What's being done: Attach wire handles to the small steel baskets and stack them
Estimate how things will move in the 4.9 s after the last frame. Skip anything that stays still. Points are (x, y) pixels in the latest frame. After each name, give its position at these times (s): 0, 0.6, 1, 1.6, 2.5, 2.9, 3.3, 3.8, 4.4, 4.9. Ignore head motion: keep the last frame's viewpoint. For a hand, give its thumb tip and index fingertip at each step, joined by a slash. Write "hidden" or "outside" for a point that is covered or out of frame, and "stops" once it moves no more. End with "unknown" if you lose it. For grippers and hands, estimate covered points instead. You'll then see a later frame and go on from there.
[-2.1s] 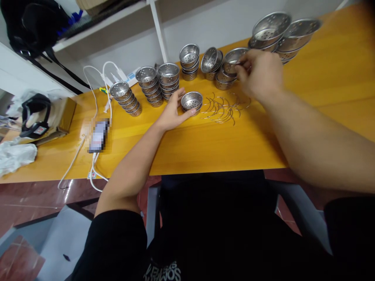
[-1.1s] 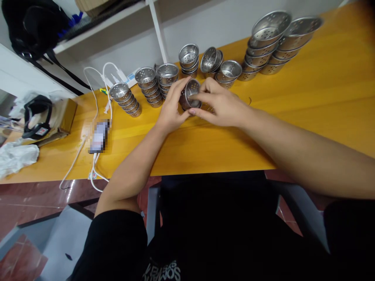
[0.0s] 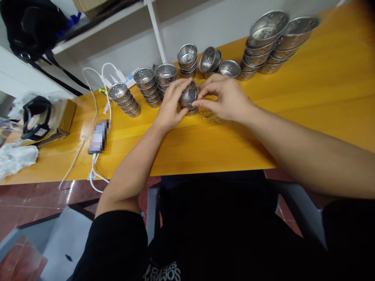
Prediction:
short stack of steel baskets: (192, 110) (192, 110) (192, 110) (191, 107) (190, 95) (193, 91) stops
small perforated steel basket: (188, 94) (179, 90) (186, 94) (189, 95) (191, 85) (193, 80) stops
small perforated steel basket: (229, 69) (229, 69) (229, 69) (229, 69) (227, 71) (230, 67) (200, 79) (188, 101) stops
left hand: (191, 109)/(191, 80) (184, 105)/(174, 77) (188, 105)/(180, 84) (190, 108)/(185, 92) (188, 107)/(186, 105) (190, 111)/(190, 108) (193, 110)/(186, 82) (200, 116)/(192, 90) (196, 115)/(193, 91) (192, 113)/(193, 89)
right hand: (190, 103)/(188, 100) (197, 100)/(192, 96) (202, 110)/(209, 104) (196, 102)/(191, 97) (227, 82)/(228, 72) (226, 81)/(226, 77) (197, 97)/(198, 97) (188, 121)/(188, 115) (190, 112)/(189, 108) (187, 109)/(189, 104)

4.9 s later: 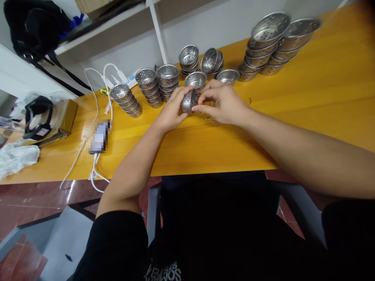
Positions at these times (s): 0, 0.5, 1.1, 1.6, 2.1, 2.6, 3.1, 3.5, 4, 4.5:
short stack of steel baskets: (196, 86) (196, 86) (196, 96) (191, 107) (192, 105) (191, 94) (193, 85) stops
small perforated steel basket: (189, 101) (185, 101) (178, 91) (189, 92) (191, 91) (190, 81) (193, 73) stops
small perforated steel basket: (227, 78) (227, 78) (227, 78) (227, 78) (227, 78) (224, 80) (221, 86) (201, 84) (186, 99) (189, 106)
left hand: (193, 113)/(194, 90) (196, 114)/(186, 91) (184, 102)/(177, 80) (188, 105)/(182, 83) (192, 102)/(186, 86) (187, 104)/(186, 102) (190, 109)/(190, 107) (192, 107)/(190, 91) (195, 111)/(188, 90) (196, 119)/(191, 94)
right hand: (188, 110)/(190, 105) (200, 116)/(209, 110) (195, 106)/(195, 90) (191, 112)/(184, 84) (190, 105)/(185, 96) (223, 87)/(222, 76) (217, 92)/(219, 91) (197, 96)/(201, 93) (192, 114)/(191, 109) (192, 115)/(196, 114)

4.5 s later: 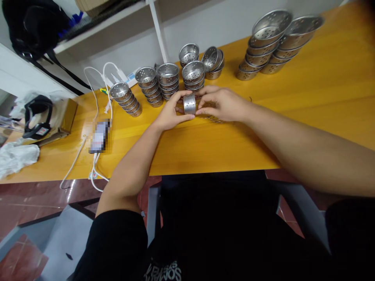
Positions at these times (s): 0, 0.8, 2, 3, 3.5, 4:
short stack of steel baskets: (194, 82) (194, 82) (193, 81) (198, 86) (184, 105) (182, 103)
small perforated steel basket: (193, 72) (193, 72) (191, 73) (197, 80) hidden hidden
small perforated steel basket: (189, 105) (188, 105) (188, 104) (187, 100) (182, 87) (180, 90)
left hand: (197, 118)/(192, 93) (193, 121)/(192, 94) (191, 115)/(189, 99) (185, 109)/(185, 98) (179, 100)/(175, 78) (179, 102)/(176, 82)
right hand: (192, 114)/(196, 113) (194, 112)/(197, 114) (194, 103)/(194, 63) (199, 100)/(196, 69) (187, 119)/(183, 83) (189, 115)/(186, 75)

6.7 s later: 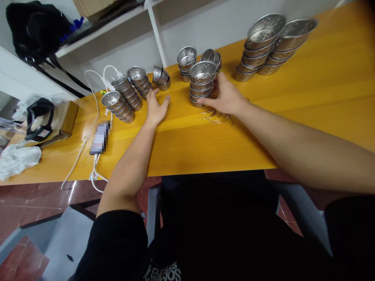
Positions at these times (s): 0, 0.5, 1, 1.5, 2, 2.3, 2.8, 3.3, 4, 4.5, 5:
short stack of steel baskets: (202, 87) (168, 94) (153, 95) (140, 98) stops
small perforated steel basket: (203, 73) (165, 83) (149, 85) (135, 89) stops
tall stack of steel baskets: (128, 93) (122, 89) stops
small perforated steel basket: (159, 74) (159, 74) (159, 74) (159, 74) (159, 74) (155, 75) (153, 78) (155, 78) (175, 94) (179, 99) (178, 99)
left hand: (169, 95)/(161, 89) (203, 123)/(202, 112) (187, 110)/(176, 99) (188, 118)/(175, 104) (183, 116)/(174, 105) (183, 116)/(174, 105) (185, 117)/(175, 106) (183, 116)/(172, 99) (184, 105)/(171, 83) (185, 110)/(183, 88) (193, 108)/(182, 86)
right hand: (192, 103)/(203, 82) (193, 107)/(190, 92) (192, 106)/(191, 93) (188, 113)/(185, 98) (173, 92)/(170, 78) (172, 92)/(169, 81) (159, 84)/(150, 72) (165, 90)/(162, 74) (180, 90)/(181, 91) (181, 109)/(178, 108) (183, 104)/(179, 94)

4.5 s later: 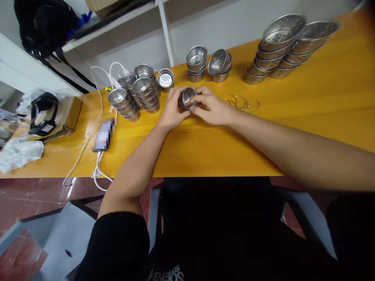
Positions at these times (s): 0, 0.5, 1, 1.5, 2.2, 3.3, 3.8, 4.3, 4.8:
small perforated steel basket: (166, 79) (166, 79) (166, 79) (166, 79) (166, 79) (178, 82) (175, 90) (179, 92) (183, 95)
small perforated steel basket: (167, 87) (167, 87) (167, 87) (167, 87) (167, 87) (177, 89) hidden hidden hidden
left hand: (191, 111)/(190, 88) (200, 109)/(189, 85) (195, 113)/(189, 95) (192, 121)/(191, 99) (181, 112)/(173, 91) (184, 112)/(178, 97) (186, 98)/(176, 77) (185, 103)/(181, 80) (189, 106)/(189, 84)
right hand: (187, 109)/(184, 109) (189, 104)/(185, 94) (193, 112)/(193, 114) (194, 115)/(197, 113) (211, 112)/(217, 105) (185, 88)/(183, 89) (182, 102)/(178, 99) (179, 94)/(181, 95) (183, 98)/(192, 100)

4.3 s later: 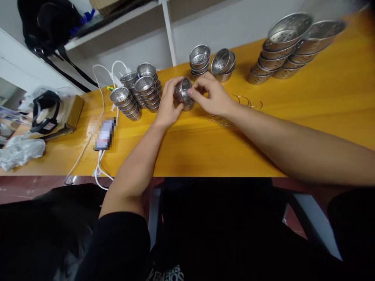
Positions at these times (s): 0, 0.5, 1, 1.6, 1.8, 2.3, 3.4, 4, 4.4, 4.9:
small perforated steel basket: (188, 105) (188, 105) (188, 105) (188, 105) (188, 105) (188, 106) (199, 101) (196, 103) stops
small perforated steel basket: (183, 91) (186, 94) (175, 92) (185, 95) (185, 96) (187, 97) (199, 92) (196, 94) stops
small perforated steel basket: hidden hidden (185, 86) (185, 86) (185, 86) (185, 86) (182, 100) (183, 91) (188, 90) (180, 88)
left hand: (188, 102)/(184, 79) (191, 105)/(191, 83) (185, 100)/(172, 84) (187, 104)/(179, 87) (188, 105)/(181, 83) (190, 108)/(184, 93) (187, 108)/(180, 100) (191, 103)/(180, 78) (196, 103)/(185, 77) (177, 95)/(181, 80)
right hand: (182, 93)/(184, 94) (186, 97)/(195, 99) (199, 97)/(210, 93) (193, 101)/(186, 93) (191, 104)/(186, 102) (192, 103)/(185, 105) (201, 86)/(201, 89) (186, 106)/(178, 98) (191, 91)/(187, 88) (186, 104)/(181, 97)

